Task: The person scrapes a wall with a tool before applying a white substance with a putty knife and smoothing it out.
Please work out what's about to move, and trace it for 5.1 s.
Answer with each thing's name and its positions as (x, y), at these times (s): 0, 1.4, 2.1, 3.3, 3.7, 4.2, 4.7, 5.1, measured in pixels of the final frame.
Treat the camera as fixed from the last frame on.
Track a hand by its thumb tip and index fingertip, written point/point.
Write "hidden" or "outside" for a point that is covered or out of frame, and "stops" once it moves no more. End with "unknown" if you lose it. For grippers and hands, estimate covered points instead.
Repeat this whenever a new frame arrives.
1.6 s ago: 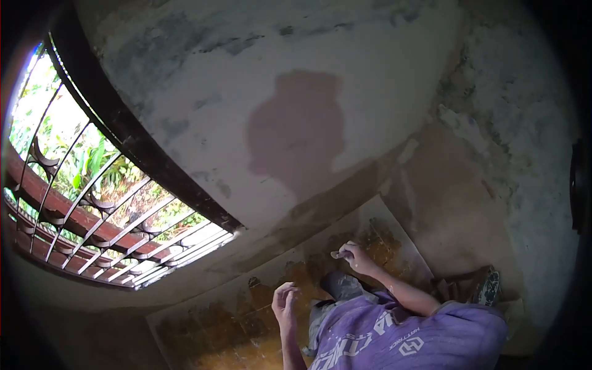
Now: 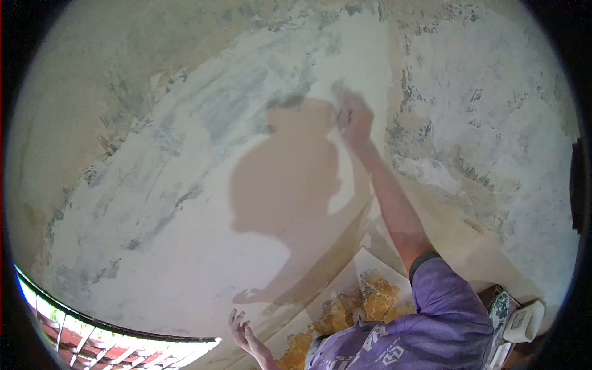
folded piece of sandpaper: (340, 92) (337, 100) (371, 64) (374, 52) (345, 82) (353, 77) (335, 76) (343, 49)
left hand: (246, 326)/(242, 316) (271, 247)/(227, 252) (286, 218)/(256, 222) (285, 219)/(254, 224) stops
right hand: (340, 107)/(341, 97) (350, 117)/(348, 112) (370, 80)/(369, 79) (373, 66)/(373, 59) (361, 78)/(360, 81) (355, 93)/(354, 89) (345, 96)/(342, 86) (342, 87)/(340, 75)

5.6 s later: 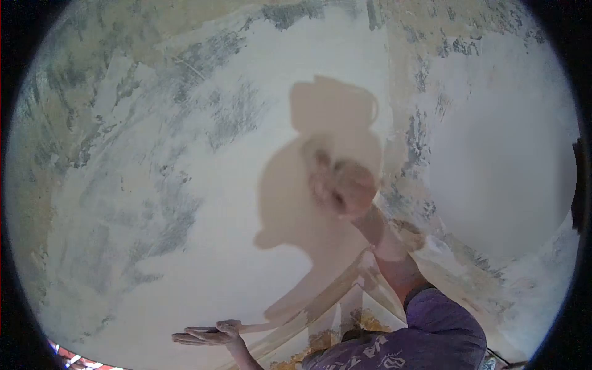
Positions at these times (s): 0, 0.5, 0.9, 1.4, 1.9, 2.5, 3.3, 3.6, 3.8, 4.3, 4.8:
folded piece of sandpaper: (319, 154) (297, 282) (310, 214) (270, 185) (386, 142) (275, 361) outside outside outside hidden hidden
left hand: (217, 324)/(184, 329) (237, 331)/(193, 331) (280, 350)/(238, 331) (264, 352)/(219, 332) (263, 341)/(228, 321) outside/(220, 356) outside outside outside unknown
right hand: (330, 162)/(330, 159) (318, 282)/(318, 278) (305, 249)/(304, 236) (284, 228)/(273, 204) (382, 166)/(383, 156) (270, 363)/(262, 360) outside outside outside unknown

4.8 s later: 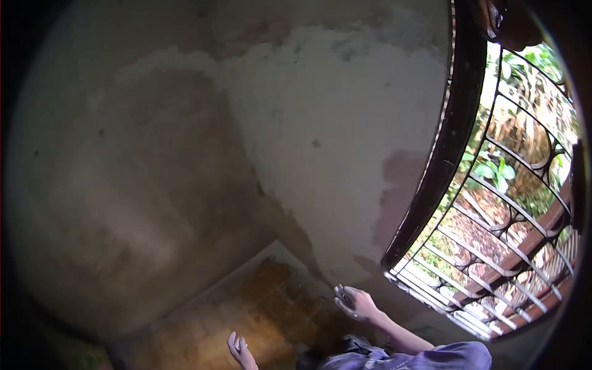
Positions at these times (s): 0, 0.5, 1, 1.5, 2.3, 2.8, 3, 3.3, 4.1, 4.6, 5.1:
folded piece of sandpaper: (340, 292) (390, 175) (376, 70) (393, 48) (369, 50) (413, 49) (418, 78) (405, 125) (413, 191) (401, 227) (393, 235)
left hand: (241, 339)/(235, 333) (271, 250)/(270, 244) (304, 209)/(307, 202) (309, 195)/(313, 190) (299, 185)/(302, 182) (300, 190)/(303, 188) (301, 193)/(303, 190) (304, 195)/(306, 192) (310, 207)/(314, 205) (316, 217)/(320, 215) (321, 231)/(325, 229)
right hand: (338, 301)/(344, 294) (384, 184)/(385, 174) (384, 84)/(384, 78) (384, 62)/(386, 58) (369, 59)/(369, 62) (409, 56)/(409, 62) (409, 84)/(408, 88) (400, 128)/(397, 132) (402, 190)/(397, 193) (396, 227)/(393, 230) (389, 236)/(390, 236)

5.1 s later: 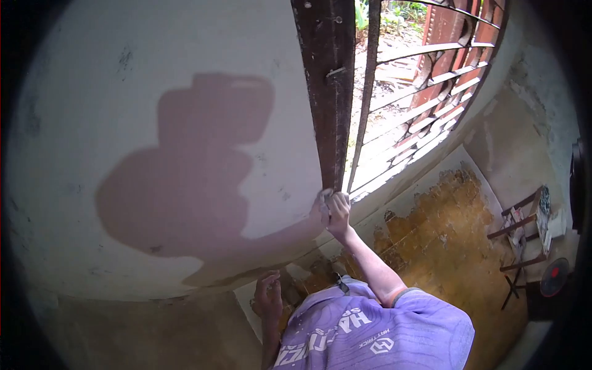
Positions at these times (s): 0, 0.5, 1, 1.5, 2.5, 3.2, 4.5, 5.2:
folded piece of sandpaper: (326, 197) (328, 222) (326, 217) (323, 220) (230, 342) (189, 304) (120, 266) (131, 253)
left hand: (278, 283)/(277, 277) (281, 279)/(280, 273) (288, 287)/(287, 282) (277, 308)/(277, 304) (232, 343)/(224, 339) (184, 315)/(176, 306) (126, 286)/(102, 274) (132, 281)/(98, 274)
right hand: (324, 203)/(324, 202) (328, 223)/(327, 222) (325, 218)/(324, 218) (321, 221)/(320, 215) (237, 348)/(234, 340) (200, 309)/(195, 302) (137, 274)/(114, 270) (143, 263)/(125, 259)

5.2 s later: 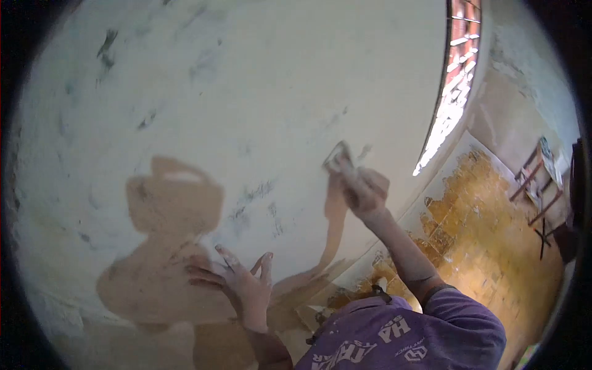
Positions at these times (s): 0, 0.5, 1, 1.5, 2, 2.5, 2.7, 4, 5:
folded piece of sandpaper: (338, 158) (326, 166) (325, 182) (374, 144) (350, 197) (365, 172) (314, 225) (255, 288) (293, 246)
left hand: (264, 256)/(208, 247) (268, 251)/(209, 248) (273, 253)/(209, 248) (274, 253)/(222, 253) (284, 253)/(237, 260) (281, 256)/(236, 260) (282, 264)/(237, 259) (231, 293)/(204, 296) (225, 291)/(197, 294)
right hand: (338, 181)/(333, 163) (330, 180)/(323, 174) (335, 191)/(331, 182) (371, 164)/(371, 163) (360, 200)/(358, 196) (357, 195)/(357, 182) (335, 221)/(327, 216) (268, 300)/(260, 289) (302, 265)/(294, 250)

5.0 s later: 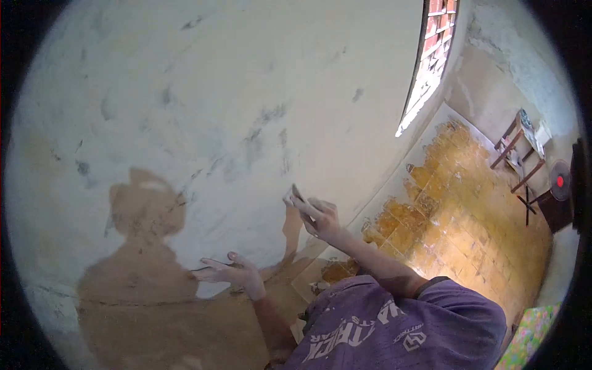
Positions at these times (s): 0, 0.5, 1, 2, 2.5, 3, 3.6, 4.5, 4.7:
folded piece of sandpaper: (293, 195) (316, 165) (362, 157) (380, 158) (383, 138) (386, 133) (384, 136) (394, 143) (397, 123)
left hand: (227, 254)/(197, 261) (254, 215)/(209, 226) (267, 207)/(231, 211) (279, 193)/(251, 198) (292, 191)/(251, 203) (307, 174)/(277, 190) (324, 164)/(305, 160) (351, 141)/(337, 122) (349, 142)/(334, 123)
right hand: (304, 215)/(295, 198) (327, 191)/(323, 167) (359, 174)/(361, 157) (376, 165)/(378, 160) (380, 151)/(381, 146) (386, 142)/(384, 140) (384, 146)/(384, 143) (393, 143)/(393, 140) (395, 132)/(393, 128)

